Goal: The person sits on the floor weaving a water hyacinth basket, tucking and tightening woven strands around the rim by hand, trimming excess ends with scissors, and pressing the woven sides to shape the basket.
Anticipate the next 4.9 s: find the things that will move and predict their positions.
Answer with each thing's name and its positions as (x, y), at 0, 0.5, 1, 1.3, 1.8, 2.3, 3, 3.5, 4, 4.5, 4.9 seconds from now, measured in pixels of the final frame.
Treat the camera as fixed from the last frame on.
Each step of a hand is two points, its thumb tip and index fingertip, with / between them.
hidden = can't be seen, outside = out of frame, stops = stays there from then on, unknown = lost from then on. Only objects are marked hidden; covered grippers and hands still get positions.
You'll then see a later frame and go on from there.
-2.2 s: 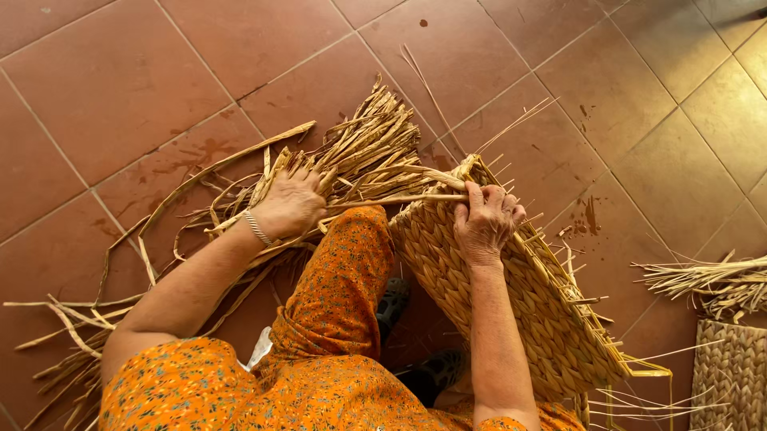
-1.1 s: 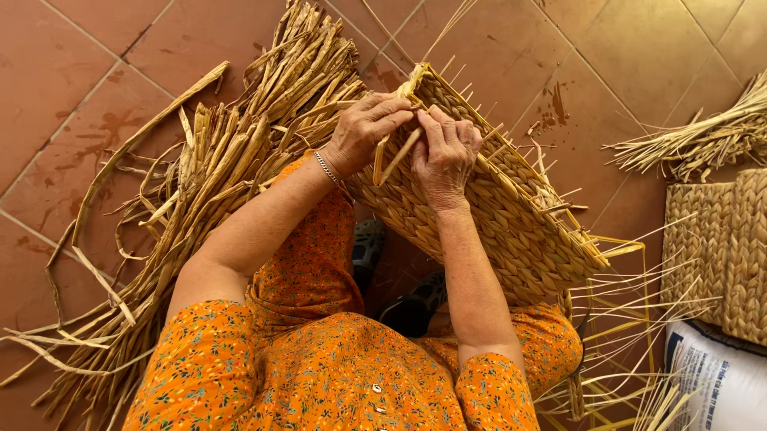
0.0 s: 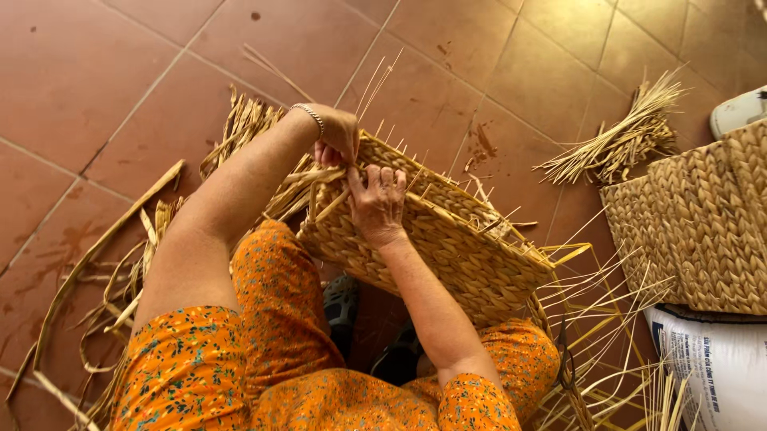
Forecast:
woven water hyacinth basket: (431, 233) (432, 235) (433, 234) (433, 235) (426, 229) (428, 227) (426, 222) (430, 223) (424, 233) (421, 250) (420, 249)
left hand: (346, 162)/(344, 165) (346, 160)/(340, 159) (343, 159)/(342, 156) (352, 156)/(341, 152) (334, 87)/(329, 88) (355, 150)/(340, 153) (324, 80)/(326, 86) unknown
right hand: (353, 183)/(353, 161) (350, 187)/(351, 161) (352, 175)/(354, 157) (353, 173)/(356, 161) (349, 179)/(365, 183) (360, 183)/(358, 170) (365, 188)/(374, 172) (374, 172)/(377, 172) (418, 282)/(420, 274) (510, 298)/(526, 295) (511, 307)/(524, 282)

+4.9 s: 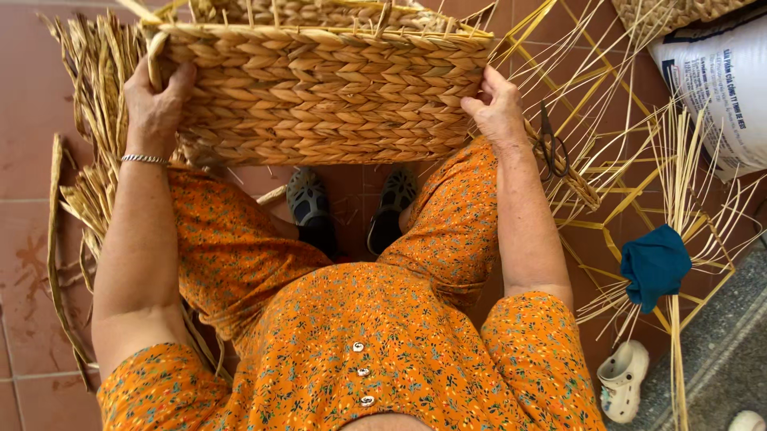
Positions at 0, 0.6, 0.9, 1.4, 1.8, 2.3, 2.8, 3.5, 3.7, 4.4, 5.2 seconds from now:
woven water hyacinth basket: (330, 84) (268, 18) (315, 45) (316, 66) (320, 115) (329, 134) (318, 139) (330, 114) (327, 111) (323, 93) (333, 100)
left hand: (185, 63)/(176, 44) (357, 139)/(361, 88) (399, 158)/(407, 121) (290, 23)/(275, 27) (306, 93)/(292, 104) (401, 90)/(412, 62) (403, 87)/(402, 94) (423, 93)/(413, 87) (419, 114)/(413, 108) (400, 142)/(426, 120) outside
right hand: (464, 100)/(472, 63) (427, 1)/outside (436, 66)/(423, 57) (420, 60)/(418, 53) (434, 107)/(429, 100) (446, 134)/(474, 98) (443, 113)/(459, 89) (446, 109)/(457, 87) (455, 80)/(456, 78) (425, 113)/(449, 98) (417, 126)/(438, 110)

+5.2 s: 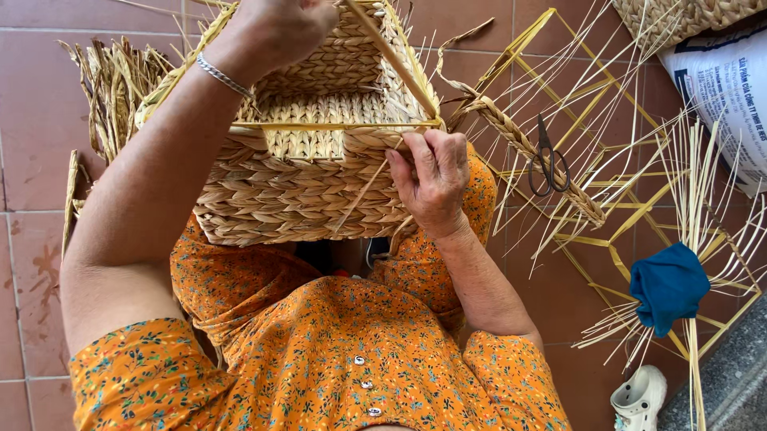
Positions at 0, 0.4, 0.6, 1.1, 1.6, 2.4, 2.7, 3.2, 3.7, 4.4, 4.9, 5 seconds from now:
left hand: (325, 10)/(320, 20) (398, 51)/(403, 44) (399, 98)/(399, 100) (402, 128)/(403, 123) (406, 116)/(401, 112) (405, 136)/(406, 94) (407, 137)/(388, 133) (406, 136)/(387, 135) (398, 131)/(398, 123) (404, 125)/(387, 126) (413, 123)/(405, 124) (414, 124)/(413, 121)
right hand: (389, 149)/(406, 134) (393, 151)/(407, 135) (391, 152)/(406, 138) (389, 149)/(404, 135) (407, 138)/(418, 132) (525, 150)/(512, 165) (658, 168)/(618, 194) (670, 109)/(642, 123) (602, 129)/(595, 121) (448, 182)/(460, 179) (506, 187)/(503, 172) (511, 208)/(514, 181)

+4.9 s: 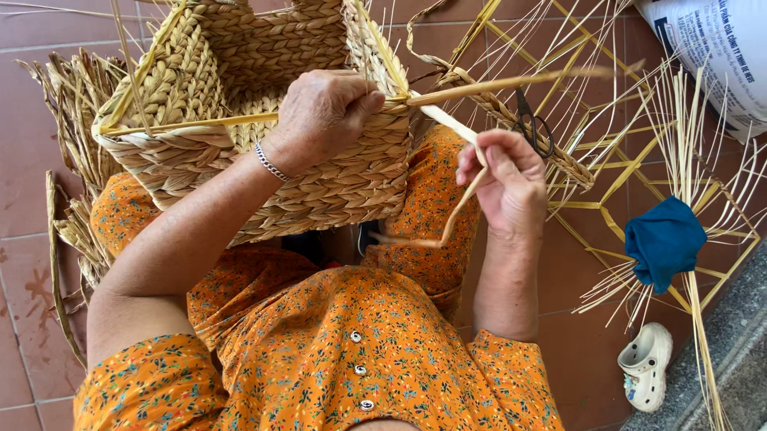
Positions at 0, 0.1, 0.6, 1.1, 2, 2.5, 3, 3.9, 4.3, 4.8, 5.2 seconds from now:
left hand: (381, 97)/(373, 100) (382, 98)/(381, 96) (366, 100)/(389, 95) (387, 70)/(397, 5) (391, 83)/(392, 74) (399, 97)/(399, 84) (403, 110)/(406, 100) (398, 66)/(392, 61) (393, 124)/(407, 110) (396, 123)/(417, 90) (375, 104)/(387, 103)
right hand: (485, 153)/(480, 137) (492, 173)/(492, 145) (677, 204)/(665, 149) (472, 141)/(461, 191) (398, 148)/(399, 118) (402, 155)/(398, 121) (400, 154)/(398, 128) (397, 191)/(403, 191) (441, 306)/(451, 303) (463, 322)/(470, 316) (439, 118)/(428, 104)

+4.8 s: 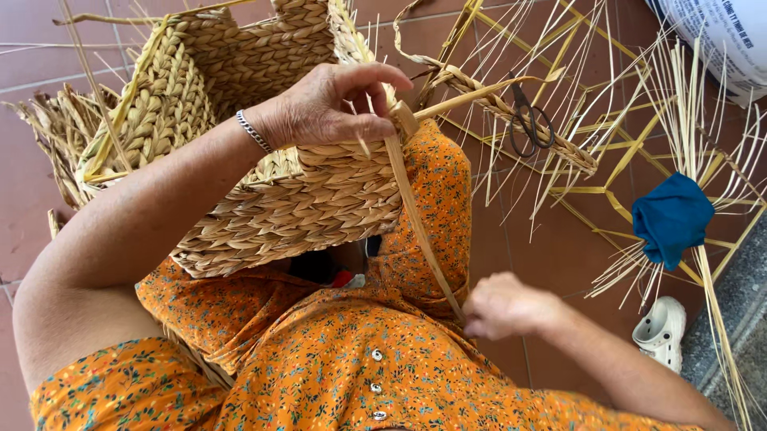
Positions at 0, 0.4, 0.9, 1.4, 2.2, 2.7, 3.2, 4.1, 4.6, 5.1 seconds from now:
woven water hyacinth basket: (252, 138) (247, 137) (247, 137) (245, 142) (249, 140) (252, 124) (247, 136) (255, 137) (282, 142) (282, 142)
black metal scissors: (527, 120) (527, 120) (527, 120) (527, 120) (527, 120) (527, 120) (527, 120) (524, 107) (540, 105) (556, 86)
left hand: (387, 133)/(406, 97) (364, 116)/(376, 113) (371, 115)/(367, 117) (408, 117)/(402, 108) (407, 109)/(396, 101) (408, 82)/(402, 83) (409, 76)/(396, 73) (364, 78)/(364, 83) (396, 26)/(390, 25) (383, 9)/(379, 3)
right hand: (473, 319)/(480, 312) (431, 123)/(419, 108) (415, 96)/(413, 97) (383, 172)/(393, 192) (363, 227)/(381, 244) (407, 134)/(405, 126) (402, 120)/(404, 119) (521, 118)/(523, 105) (536, 120)/(553, 96) (562, 105)/(558, 46)

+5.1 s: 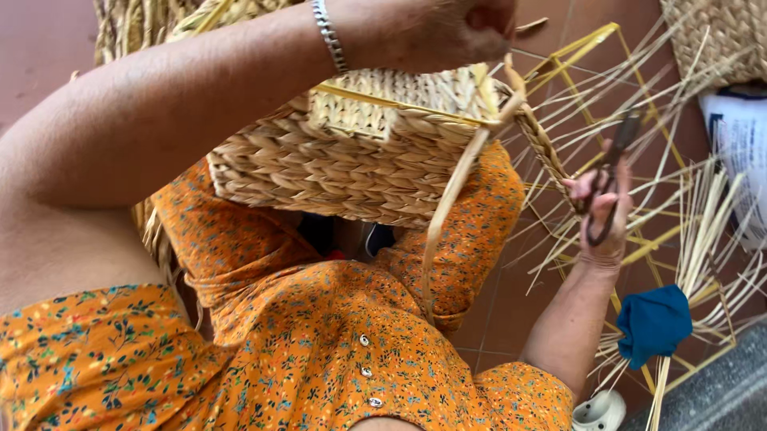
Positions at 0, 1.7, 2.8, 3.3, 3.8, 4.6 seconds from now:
woven water hyacinth basket: (348, 126) (345, 98) (337, 91) (322, 94) (331, 108) (339, 128)
black metal scissors: (606, 180) (418, 123) (326, 82) (406, 93) (412, 148) (573, 230)
thin straw offcuts: hidden hidden hidden hidden (306, 5) (87, 31)
left hand: (496, 46)/(494, 39) outside outside outside (281, 71)/(263, 60) (208, 64)/(201, 81)
right hand: (609, 200)/(621, 143) (416, 156)/(436, 78) (354, 123)/(356, 42) (398, 125)/(428, 62) (408, 176)/(429, 102) (557, 228)/(584, 202)

